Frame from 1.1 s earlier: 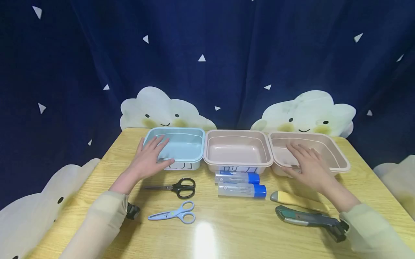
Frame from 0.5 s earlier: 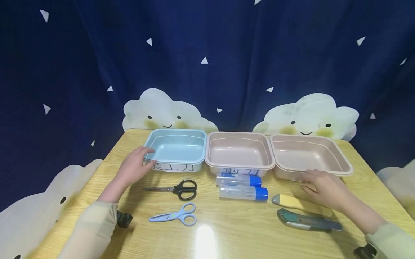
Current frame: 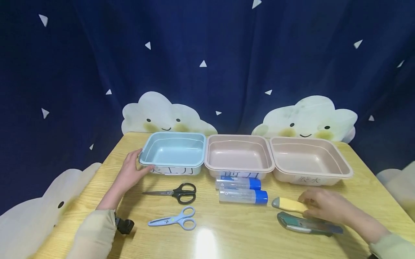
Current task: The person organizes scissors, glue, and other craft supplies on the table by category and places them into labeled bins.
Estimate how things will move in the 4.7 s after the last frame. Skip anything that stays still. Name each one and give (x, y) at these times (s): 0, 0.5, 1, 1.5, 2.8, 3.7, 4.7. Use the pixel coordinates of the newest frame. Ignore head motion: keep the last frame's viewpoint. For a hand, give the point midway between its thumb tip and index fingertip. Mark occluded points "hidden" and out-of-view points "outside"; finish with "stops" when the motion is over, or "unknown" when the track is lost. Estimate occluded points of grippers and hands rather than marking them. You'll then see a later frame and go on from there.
yellow utility knife: (296, 206) (297, 207) (289, 193) (265, 183) (209, 159) (190, 155) (171, 152)
right hand: (302, 208) (305, 210) (297, 195) (272, 183) (218, 161) (198, 158) (184, 156)

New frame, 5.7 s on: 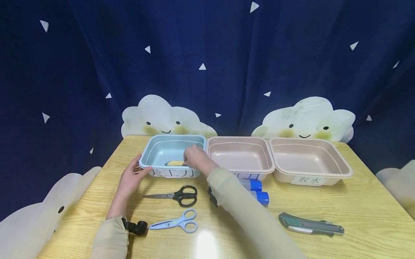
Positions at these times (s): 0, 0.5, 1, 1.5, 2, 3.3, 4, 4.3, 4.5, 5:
green and gray utility knife: (311, 225) (311, 225) (311, 225) (311, 225) (311, 225) (311, 225) (310, 226) (310, 226) (310, 225) (300, 216)
right hand: (185, 164) (187, 157) (200, 158) (222, 160) (247, 171) (296, 220) (315, 232) (318, 232) (317, 231) (309, 220)

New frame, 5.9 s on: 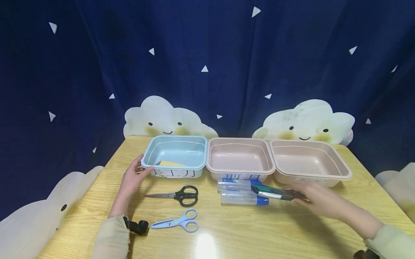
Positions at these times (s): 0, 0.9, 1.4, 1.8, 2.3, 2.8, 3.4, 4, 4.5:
green and gray utility knife: (280, 194) (250, 175) (238, 170) (226, 164) (213, 159) (202, 157) (190, 153) (182, 153) (181, 156)
right hand: (289, 195) (260, 178) (247, 172) (235, 167) (221, 161) (211, 158) (198, 155) (187, 154) (184, 156)

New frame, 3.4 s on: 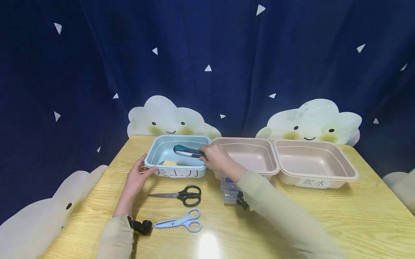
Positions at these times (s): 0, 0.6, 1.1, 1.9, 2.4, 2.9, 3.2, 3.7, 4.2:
green and gray utility knife: (193, 153) (185, 153) (184, 155) (183, 160) stops
right hand: (201, 155) (190, 154) (187, 156) (190, 156) (188, 155) (187, 159) (189, 164) (189, 181) (187, 196)

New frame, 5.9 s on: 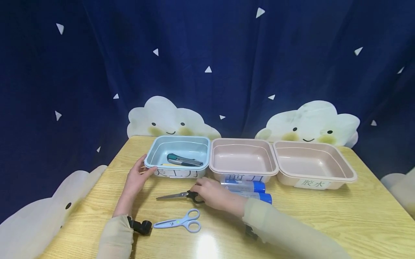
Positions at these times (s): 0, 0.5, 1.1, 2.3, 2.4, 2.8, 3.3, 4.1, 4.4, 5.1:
black-handled scissors: (187, 194) (198, 188) (217, 174) (243, 155) (243, 154) (244, 156) (244, 160) (243, 164) stops
right hand: (196, 194) (210, 187) (228, 172) (252, 154) (253, 154) (253, 157) (252, 161) (255, 162) (251, 159) (234, 164)

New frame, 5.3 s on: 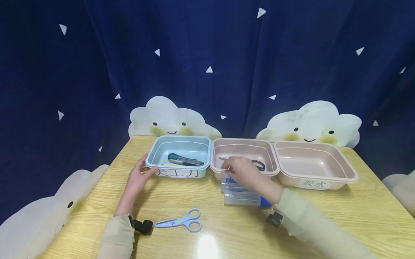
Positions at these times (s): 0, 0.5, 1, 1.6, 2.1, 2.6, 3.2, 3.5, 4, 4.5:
light blue scissors: (181, 222) (181, 222) (181, 222) (181, 222) (188, 213) (202, 196) (223, 173) (232, 164) (238, 157) (240, 159)
right hand: (226, 170) (208, 187) (195, 206) (189, 225) (195, 217) (210, 201) (228, 178) (236, 168) (243, 161) (246, 160)

